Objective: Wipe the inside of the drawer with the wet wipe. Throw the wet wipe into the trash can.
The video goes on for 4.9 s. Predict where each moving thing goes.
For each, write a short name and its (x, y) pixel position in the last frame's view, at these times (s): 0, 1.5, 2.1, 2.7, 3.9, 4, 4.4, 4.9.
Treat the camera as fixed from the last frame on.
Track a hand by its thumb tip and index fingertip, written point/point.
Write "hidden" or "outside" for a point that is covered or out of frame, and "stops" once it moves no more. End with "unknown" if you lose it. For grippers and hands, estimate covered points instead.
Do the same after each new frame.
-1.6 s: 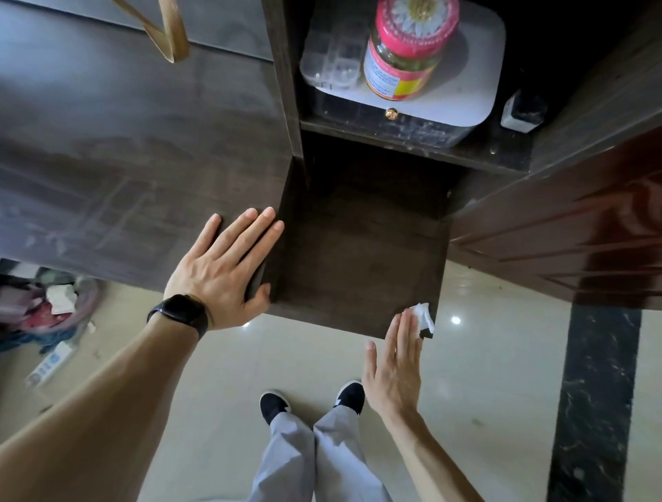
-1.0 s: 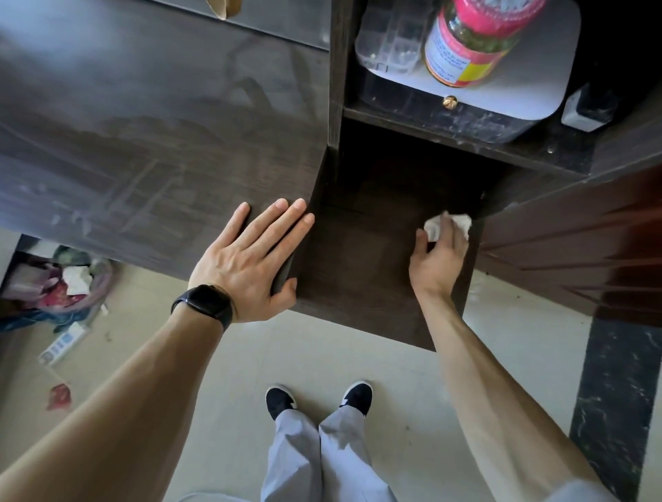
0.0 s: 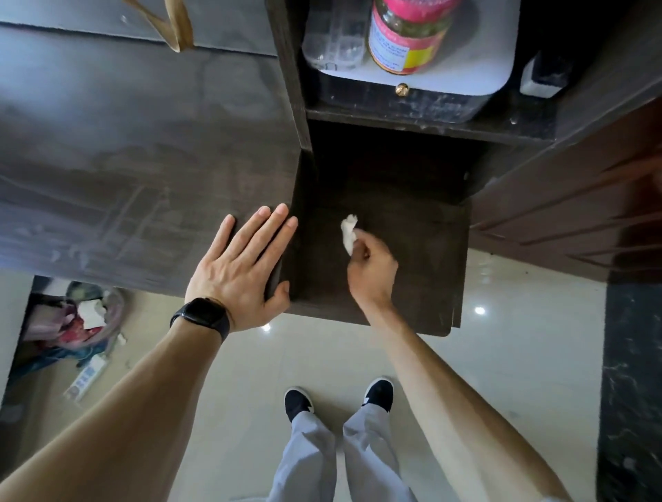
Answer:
white wet wipe: (350, 233) (456, 371) (436, 329) (449, 296) hidden hidden hidden outside
left hand: (281, 281)/(285, 216) (282, 277)/(286, 218) (281, 278)/(284, 219) (282, 281)/(285, 220) outside outside unknown
right hand: (361, 247)/(354, 234) (469, 382)/(459, 387) (440, 334)/(441, 329) (448, 322)/(449, 297) unknown

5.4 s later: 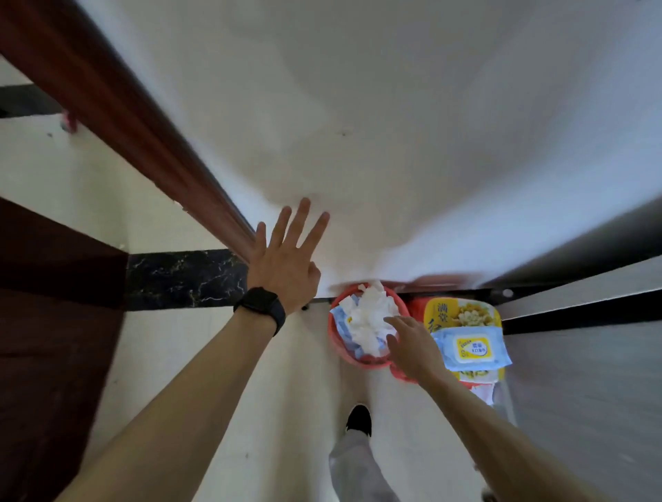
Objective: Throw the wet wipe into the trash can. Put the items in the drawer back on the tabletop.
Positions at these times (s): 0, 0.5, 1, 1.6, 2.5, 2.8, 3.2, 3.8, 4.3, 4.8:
left hand: (311, 264)/(322, 211) outside unknown
right hand: (391, 336)/(386, 318) outside unknown

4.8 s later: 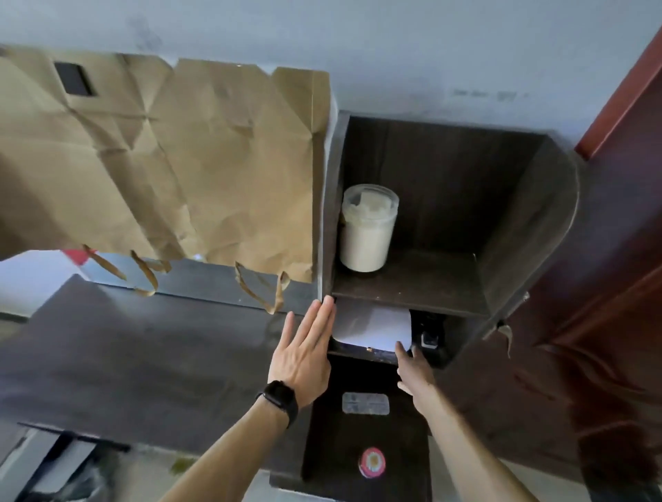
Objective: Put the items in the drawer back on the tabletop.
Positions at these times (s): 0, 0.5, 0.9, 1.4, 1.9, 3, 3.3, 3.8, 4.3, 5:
white-lidded box with gold clasp: (371, 327) (377, 358) (345, 433) (202, 350) (188, 316) stops
small clear bottle with black cap: (429, 340) (429, 340) (429, 340) (429, 340) (429, 340) (429, 340) (429, 340) (429, 342) (464, 457) (450, 475)
dark bottle with faceted black cap: (430, 321) (430, 321) (430, 321) (430, 321) (430, 321) (430, 321) (430, 321) (430, 321) (428, 327) (389, 365)
left hand: (317, 365)/(328, 307) (333, 388)/(312, 341) (321, 441)/(312, 434) (178, 356)/(176, 355) (164, 316)/(164, 318) (347, 401)/(347, 368) (376, 398)/(377, 351) (378, 390)/(377, 351) (434, 339)/(419, 305) (399, 382)/(383, 355)
right hand: (397, 341)/(415, 343) (397, 383)/(408, 377) (370, 460)/(385, 442) (249, 367)/(263, 359) (224, 358)/(241, 337) (379, 415)/(388, 386) (417, 364)/(432, 333) (425, 359)/(432, 341) (457, 451)/(470, 438) (437, 470)/(443, 455)

